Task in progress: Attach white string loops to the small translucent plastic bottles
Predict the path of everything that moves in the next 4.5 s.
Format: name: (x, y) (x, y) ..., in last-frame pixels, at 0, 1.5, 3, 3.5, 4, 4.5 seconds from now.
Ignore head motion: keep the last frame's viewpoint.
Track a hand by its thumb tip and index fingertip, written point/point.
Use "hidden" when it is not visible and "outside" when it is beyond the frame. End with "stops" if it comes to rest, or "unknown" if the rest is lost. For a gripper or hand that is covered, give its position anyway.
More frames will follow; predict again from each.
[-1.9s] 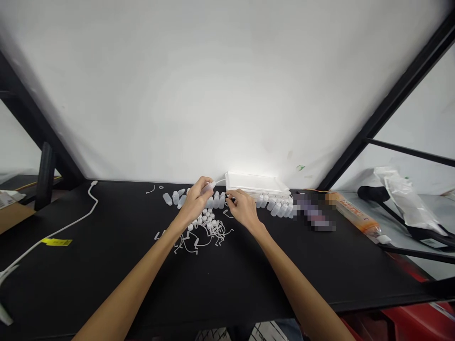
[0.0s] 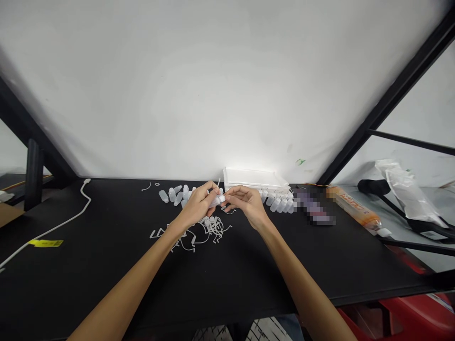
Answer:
small translucent plastic bottle: (215, 200) (214, 202) (217, 205) (216, 207) (219, 213) (219, 201)
white string loop: (219, 184) (217, 184) (221, 186) (223, 189) (231, 195) (233, 195)
small white bottle cap: (223, 198) (221, 201) (222, 205) (222, 207) (227, 214) (224, 198)
left hand: (220, 189)/(219, 196) (218, 190)/(217, 198) (221, 192)/(219, 200) (221, 193)/(220, 202) (230, 202)/(227, 210) (232, 200)/(225, 209)
right hand: (225, 197)/(227, 197) (220, 201)/(220, 202) (220, 199)/(223, 211) (222, 196)/(224, 212) (233, 192)/(228, 191) (237, 189)/(235, 190)

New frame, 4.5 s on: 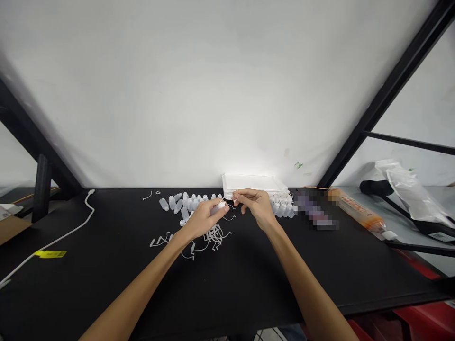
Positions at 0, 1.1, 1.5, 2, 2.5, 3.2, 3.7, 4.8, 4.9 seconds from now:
small translucent plastic bottle: (217, 207) (217, 206) (216, 206) (216, 205) (216, 206) (214, 207) (269, 197) (274, 209) (273, 210)
white string loop: (230, 201) (225, 196) (225, 195) (225, 195) (224, 196) (224, 201) (269, 190) hidden hidden
small white bottle cap: (223, 205) (222, 203) (222, 203) (222, 202) (222, 203) (220, 205) (271, 193) hidden hidden
left hand: (230, 206)/(224, 215) (228, 205)/(228, 212) (228, 204)/(227, 212) (228, 204)/(227, 211) (228, 204)/(228, 211) (227, 207)/(226, 213) (211, 197)/(211, 194) (209, 196)/(211, 196) (207, 192)/(208, 191)
right hand: (235, 195)/(233, 196) (229, 196)/(228, 201) (231, 195)/(229, 199) (230, 196)/(228, 199) (228, 196)/(227, 200) (224, 200)/(223, 205) (268, 188)/(269, 191) (272, 197)/(269, 197) (271, 192)/(268, 193)

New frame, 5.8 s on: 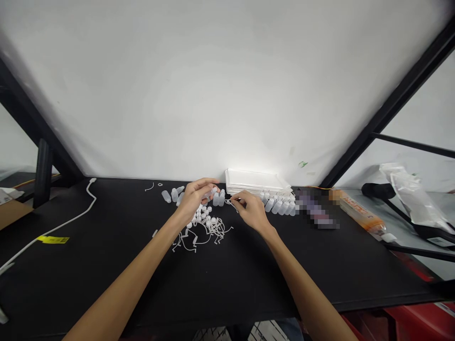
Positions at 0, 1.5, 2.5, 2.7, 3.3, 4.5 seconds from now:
small translucent plastic bottle: (212, 191) (220, 203) (221, 205) (221, 206) (221, 204) (228, 204)
left hand: (215, 185)/(220, 184) (220, 193)/(231, 190) (223, 193)/(234, 191) (224, 193)/(235, 193) (226, 190)/(232, 190) (233, 197)/(221, 213)
right hand: (234, 200)/(230, 202) (223, 208)/(219, 204) (224, 207)/(219, 205) (223, 211)/(218, 209) (225, 207)/(222, 207) (235, 203)/(233, 213)

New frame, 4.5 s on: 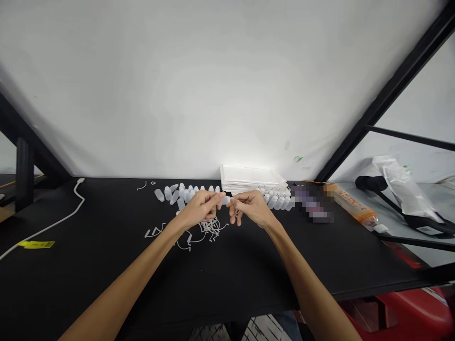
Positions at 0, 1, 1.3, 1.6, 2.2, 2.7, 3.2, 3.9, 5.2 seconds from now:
small translucent plastic bottle: (223, 201) (222, 196) (224, 198) (221, 197) (207, 186) (209, 190) (216, 197) stops
white string loop: (228, 198) (228, 193) (229, 194) (227, 192) (216, 182) (206, 179) (215, 186) (216, 190) hidden
left hand: (227, 194)/(215, 211) (228, 193)/(226, 205) (227, 195)/(233, 196) (224, 190)/(229, 196) (217, 183)/(211, 187) (213, 178)/(214, 189) (220, 187)/(216, 200) (221, 191)/(215, 203) (219, 189)/(213, 202)
right hand: (229, 200)/(228, 210) (230, 195)/(228, 203) (230, 194)/(229, 207) (230, 194)/(227, 200) (231, 192)/(228, 193) (212, 211)/(210, 216) (230, 190)/(229, 193) (222, 201)/(221, 197) (221, 198)/(220, 202)

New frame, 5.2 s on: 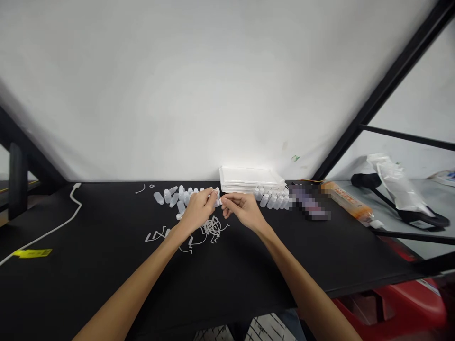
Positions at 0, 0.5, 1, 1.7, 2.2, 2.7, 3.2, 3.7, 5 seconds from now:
small translucent plastic bottle: (215, 202) (217, 202) (216, 204) (215, 205) (216, 207) (217, 210) (218, 213) (217, 200) (220, 201)
small white bottle cap: (219, 202) (222, 202) (220, 203) (219, 205) (220, 207) (222, 210) (223, 212) (224, 197) (225, 198)
left hand: (219, 190)/(213, 204) (217, 192)/(215, 204) (218, 192)/(215, 204) (221, 193)/(215, 206) (219, 194)/(215, 207) (220, 198)/(215, 210) (222, 200)/(217, 212) (228, 197)/(226, 206) (229, 196)/(224, 208)
right hand: (221, 200)/(220, 203) (223, 199)/(221, 199) (221, 200)/(220, 203) (221, 204)/(220, 205) (220, 201)/(224, 213) (223, 201)/(227, 214) (228, 201)/(224, 202) (235, 191)/(231, 191) (232, 194)/(230, 196)

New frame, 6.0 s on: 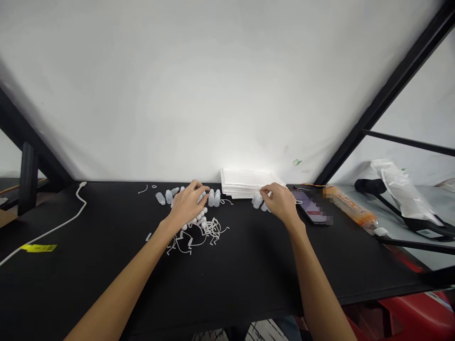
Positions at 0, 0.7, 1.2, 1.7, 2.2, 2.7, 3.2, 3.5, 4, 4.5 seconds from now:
small translucent plastic bottle: (211, 198) (211, 197) (202, 195) (205, 195) (211, 195) (213, 197) (213, 197) (214, 198) (216, 199) (218, 200)
left hand: (207, 194)/(209, 191) (210, 197)/(211, 198) (206, 184)/(207, 183) (212, 185)/(212, 184) (220, 191)/(219, 192) (222, 192)/(225, 195) (222, 194)/(226, 194) (223, 193)/(227, 195) (223, 194)/(227, 195) (225, 193)/(228, 199)
right hand: (265, 192)/(260, 194) (266, 186)/(263, 189) (223, 218)/(221, 219) (226, 203)/(223, 202) (233, 196)/(231, 197) (226, 202)/(222, 203) (225, 202)/(222, 195) (224, 201)/(220, 197) (224, 202)/(222, 200) (224, 202)/(222, 202)

